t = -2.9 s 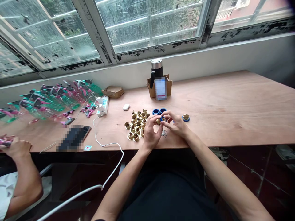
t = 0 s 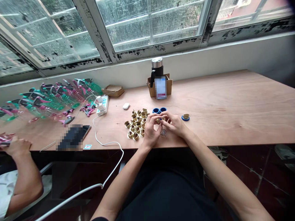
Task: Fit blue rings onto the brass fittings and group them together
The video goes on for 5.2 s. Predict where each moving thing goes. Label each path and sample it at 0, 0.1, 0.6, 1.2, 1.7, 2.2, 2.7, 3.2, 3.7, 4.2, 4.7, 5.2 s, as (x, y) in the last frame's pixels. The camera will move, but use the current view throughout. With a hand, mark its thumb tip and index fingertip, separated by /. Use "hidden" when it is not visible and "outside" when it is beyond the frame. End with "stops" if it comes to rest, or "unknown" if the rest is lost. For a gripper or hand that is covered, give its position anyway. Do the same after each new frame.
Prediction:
left hand: (162, 123)/(162, 118) (162, 123)/(163, 118) (162, 123)/(163, 117) (160, 119)/(160, 119) (158, 119)/(159, 118) (158, 119)/(160, 117) (157, 118)/(161, 115) (157, 119)/(161, 116) (157, 118)/(160, 117) (157, 118)/(159, 121) (157, 118)/(159, 126) (158, 119)/(161, 122)

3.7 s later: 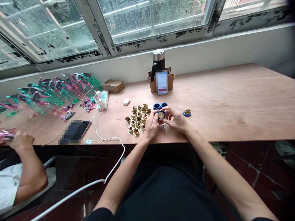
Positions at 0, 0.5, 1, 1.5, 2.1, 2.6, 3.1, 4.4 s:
left hand: (158, 113)/(161, 112) (158, 113)/(160, 116) (158, 114)/(159, 121) (159, 114)/(161, 117) (161, 116)/(162, 111) (163, 118)/(162, 110) (162, 117)/(160, 110) (159, 116)/(160, 114)
right hand: (161, 120)/(161, 112) (161, 119)/(161, 113) (164, 116)/(162, 114) (165, 114)/(164, 111) stops

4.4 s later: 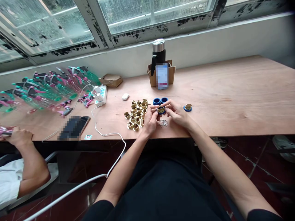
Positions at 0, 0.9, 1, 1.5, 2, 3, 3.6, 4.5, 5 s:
brass fitting: (161, 110) (162, 112) (162, 112) (161, 111) (157, 108) stops
blue ring: (161, 110) (162, 113) (162, 113) (162, 112) (160, 110) (156, 108) stops
thin white sealing ring: hidden hidden hidden hidden hidden (162, 117) (161, 111) (164, 107) (164, 108)
left hand: (158, 111)/(159, 109) (159, 111)/(160, 110) (158, 112)/(160, 110) (164, 114)/(162, 108) (159, 108)/(159, 109) (154, 106)/(153, 105) (152, 106)/(154, 106) (152, 105)/(157, 107) (152, 105)/(157, 111)
right hand: (164, 109)/(162, 108) (165, 109)/(163, 110) (165, 109)/(162, 110) (164, 109)/(163, 109) (163, 109)/(162, 109) (163, 118)/(162, 119) (162, 111)/(163, 111) (165, 106)/(165, 101) (164, 107)/(166, 106)

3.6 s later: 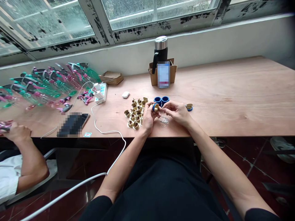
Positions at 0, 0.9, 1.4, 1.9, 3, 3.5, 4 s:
left hand: (153, 105)/(155, 104) (153, 103)/(157, 106) (153, 104)/(157, 109) (154, 103)/(158, 107) (156, 103)/(159, 109) stops
right hand: (163, 110)/(163, 110) (166, 105)/(166, 100) (165, 106)/(166, 105) (164, 107)/(165, 107) (164, 107)/(164, 109) (164, 107)/(166, 110) (163, 109)/(165, 112)

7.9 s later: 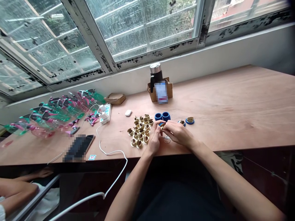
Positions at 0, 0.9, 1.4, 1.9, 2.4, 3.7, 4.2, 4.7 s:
brass fitting: (162, 126) (162, 126) (162, 126) (161, 127) (160, 125) (182, 115) hidden hidden
blue ring: (161, 125) (162, 124) (162, 124) (162, 125) (163, 126) (182, 117) hidden hidden
left hand: (160, 126)/(165, 123) (160, 124)/(163, 126) (160, 124)/(164, 128) (164, 125)/(164, 126) (167, 127)/(162, 123) (152, 122)/(154, 121) (151, 124)/(154, 122) (154, 125)/(154, 122)
right hand: (163, 131)/(165, 134) (164, 128)/(164, 129) (164, 128)/(166, 130) (165, 126)/(166, 126) (166, 127)/(165, 125) (185, 114)/(183, 114) (177, 116)/(175, 111) (170, 124)/(165, 121)

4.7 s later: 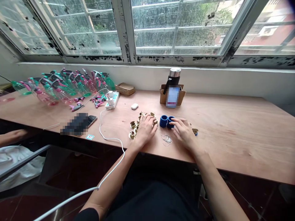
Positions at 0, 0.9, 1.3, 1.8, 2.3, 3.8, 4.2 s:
brass fitting: hidden (164, 123) (165, 124) (169, 124) (169, 124) (169, 130) (169, 131)
blue ring: (171, 119) (170, 122) (168, 123) (168, 124) (169, 123) (169, 131) (169, 132)
left hand: (157, 124)/(158, 121) (167, 126)/(159, 119) (169, 129)/(165, 119) (165, 125)/(165, 116) (167, 123)/(168, 121) (168, 124)/(166, 134) (168, 125)/(169, 133)
right hand: (173, 128)/(168, 124) (174, 125)/(173, 123) (169, 128)/(171, 119) (167, 129)/(167, 120) (166, 130)/(169, 120) (171, 126)/(171, 127) (170, 126)/(171, 127)

